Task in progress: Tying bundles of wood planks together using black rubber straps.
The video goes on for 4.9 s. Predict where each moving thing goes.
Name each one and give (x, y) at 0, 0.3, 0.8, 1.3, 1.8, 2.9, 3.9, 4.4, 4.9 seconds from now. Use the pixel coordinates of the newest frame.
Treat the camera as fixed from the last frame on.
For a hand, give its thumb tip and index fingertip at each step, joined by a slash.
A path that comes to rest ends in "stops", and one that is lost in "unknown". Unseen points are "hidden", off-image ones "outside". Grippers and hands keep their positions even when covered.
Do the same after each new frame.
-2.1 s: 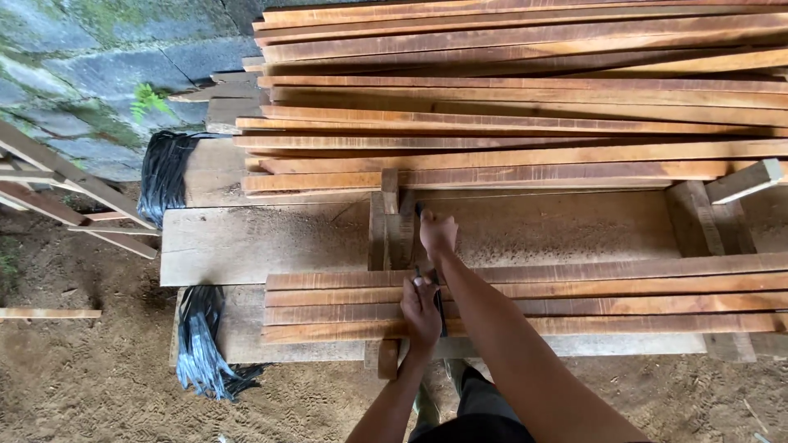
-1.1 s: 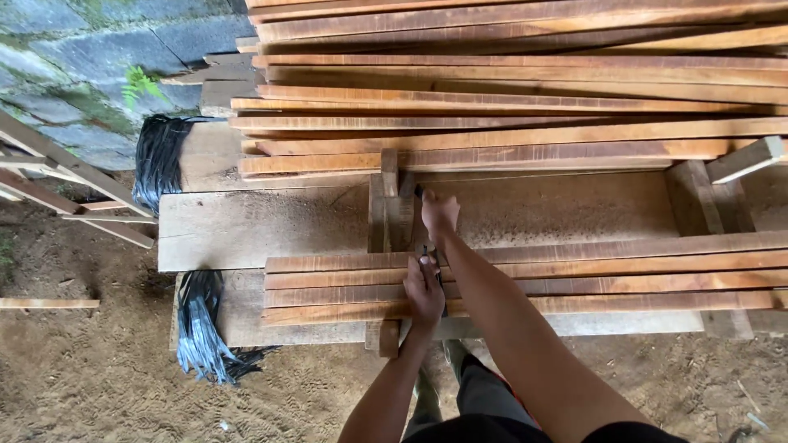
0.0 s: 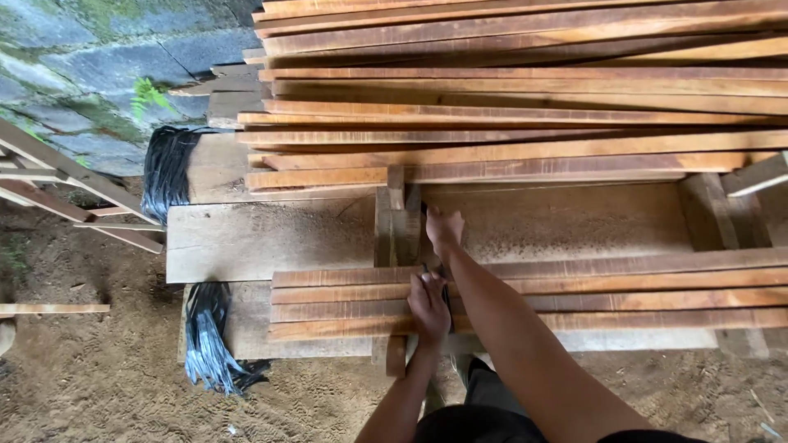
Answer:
black rubber strap: (440, 276) (441, 274) (440, 280) (440, 276) (442, 275) (436, 280) (440, 292) (438, 289) (434, 279)
left hand: (425, 276)/(437, 286) (429, 277)/(444, 283) (425, 276)/(437, 288) (425, 275)/(438, 287) (427, 277)/(441, 282) (412, 261)/(425, 267) (412, 230)/(424, 237) (424, 255)/(425, 262) (434, 250)/(428, 253)
right hand: (436, 212)/(434, 225) (438, 213)/(435, 229) (433, 217)/(431, 231) (436, 213)/(434, 226) (439, 214)/(437, 227) (449, 211)/(452, 230) (445, 285)/(435, 268) (448, 289)/(442, 267) (443, 294)/(438, 259)

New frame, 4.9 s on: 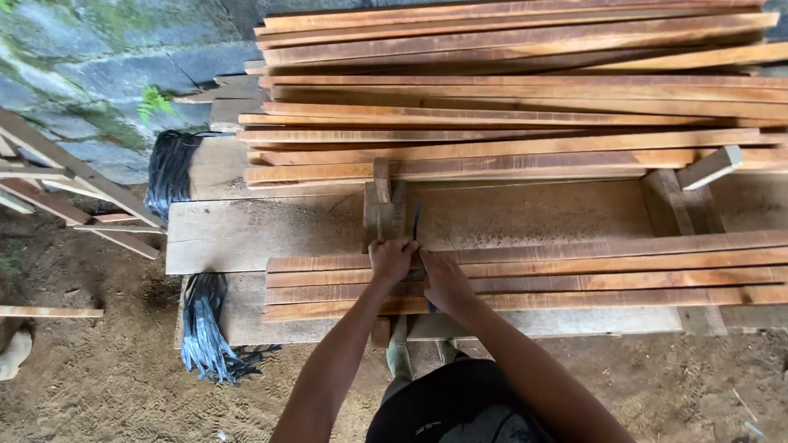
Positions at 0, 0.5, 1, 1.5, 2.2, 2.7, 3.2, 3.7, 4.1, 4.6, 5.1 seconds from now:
left hand: (418, 241)/(414, 245) (427, 234)/(419, 257) (425, 243)/(427, 244) (424, 248)/(416, 248) stops
right hand: (427, 282)/(422, 249) (455, 250)/(447, 259) (461, 241)/(448, 244) (415, 229)/(412, 218) (425, 250)/(427, 243) (428, 255)/(423, 245) (431, 253)/(424, 249) (429, 254)/(423, 250) (430, 254)/(423, 250) (427, 254)/(428, 253) (422, 252)/(439, 261)

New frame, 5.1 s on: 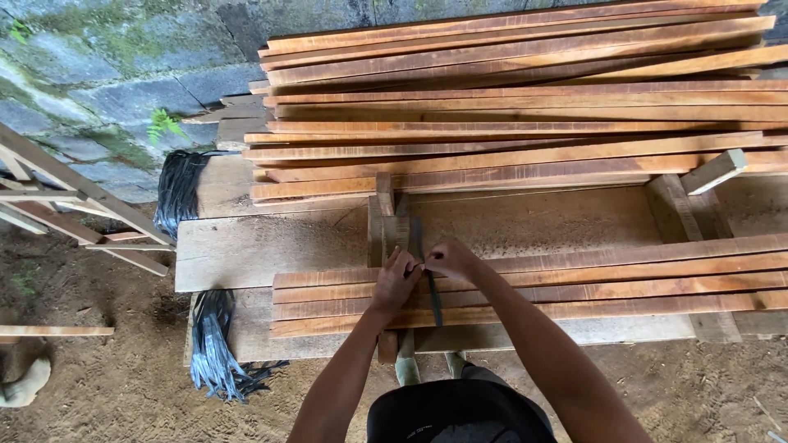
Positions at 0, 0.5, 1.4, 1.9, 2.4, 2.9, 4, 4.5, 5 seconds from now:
left hand: (424, 262)/(410, 268) (419, 259)/(423, 257) (423, 267)/(416, 266) (419, 271)/(414, 269) (423, 270)/(417, 267) (420, 260)/(418, 261) (419, 266)/(410, 280) (411, 260)/(417, 259) (385, 258)/(383, 259)
right hand: (421, 262)/(438, 271) (428, 258)/(431, 265) (429, 261)/(432, 258) (428, 247)/(434, 250) (429, 243)/(439, 247) (429, 228)/(422, 236) (424, 226)/(425, 237) (441, 223)/(446, 240) (439, 253)/(448, 259)

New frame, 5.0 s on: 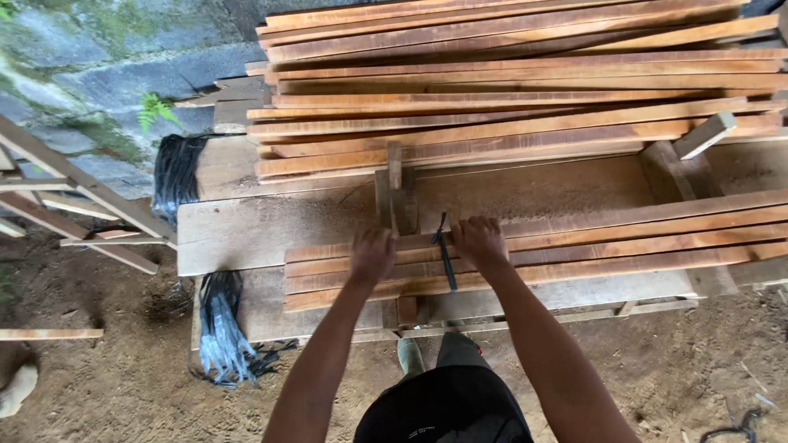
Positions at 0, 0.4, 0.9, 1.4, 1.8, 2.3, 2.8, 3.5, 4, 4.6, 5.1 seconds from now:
left hand: (394, 235)/(391, 236) (350, 247)/(339, 245) (351, 248)/(341, 243) (349, 254)/(337, 233) (356, 277)/(339, 251) (365, 301)/(342, 260) (351, 289)/(355, 263) (347, 288)/(355, 267) (345, 294)/(353, 270) (319, 287)/(326, 278) (236, 298)/(228, 295)
right hand: (449, 224)/(457, 231) (445, 246)/(457, 224) (448, 240)/(458, 228) (451, 252)/(461, 227) (452, 262)/(464, 233) (452, 268)/(466, 241) (388, 243)/(402, 265) (395, 253)/(410, 247) stops

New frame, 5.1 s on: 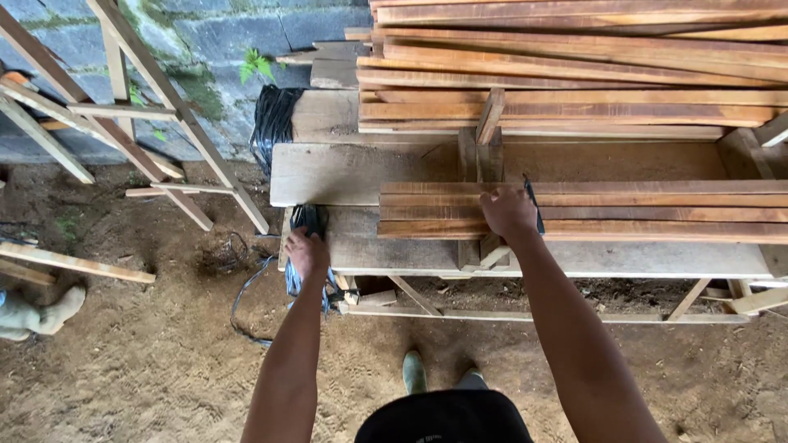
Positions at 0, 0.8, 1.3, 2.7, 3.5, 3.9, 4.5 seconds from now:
black rubber strap: hidden (302, 222) (378, 178) (608, 238) (622, 222) (624, 216) (628, 228)
left hand: (314, 237)/(308, 232) (309, 220)/(309, 219) (379, 193)/(380, 190) (646, 229)/(644, 246) (604, 218)/(610, 218) (595, 213)/(601, 210) (649, 236)/(645, 230)
right hand: (484, 196)/(495, 197) (485, 195)/(493, 196) (481, 197)/(488, 204) (659, 244)/(640, 243) (718, 240)/(710, 233) (720, 230)/(711, 221) (673, 242)/(667, 209)

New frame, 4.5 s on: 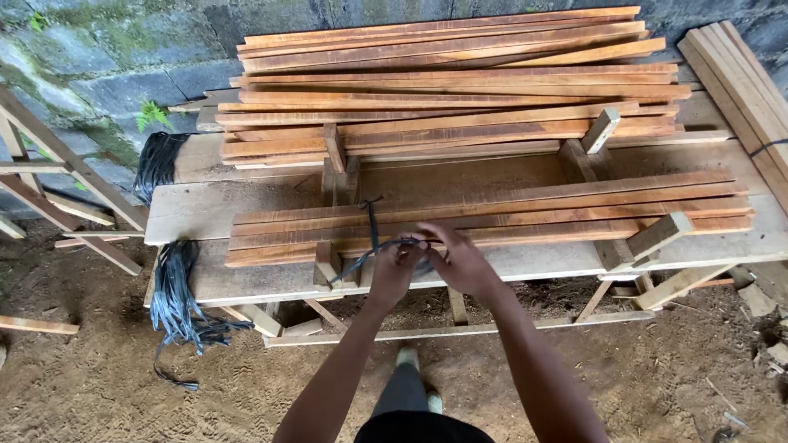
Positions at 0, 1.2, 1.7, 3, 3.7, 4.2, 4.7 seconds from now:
black rubber strap: (400, 244) (424, 176) (460, 171) (517, 193) (556, 184) stops
left hand: (424, 249)/(427, 244) (403, 173)/(412, 174) (423, 169)/(431, 170) (507, 191)/(502, 200) (548, 249)/(529, 201) (538, 253)/(523, 203) (540, 252)/(521, 203)
right hand: (431, 254)/(420, 224) (456, 179)/(447, 174) (512, 173)/(505, 170) (543, 191)/(527, 185) (544, 181)/(544, 184) (543, 191)/(545, 196) (543, 191)/(544, 193)

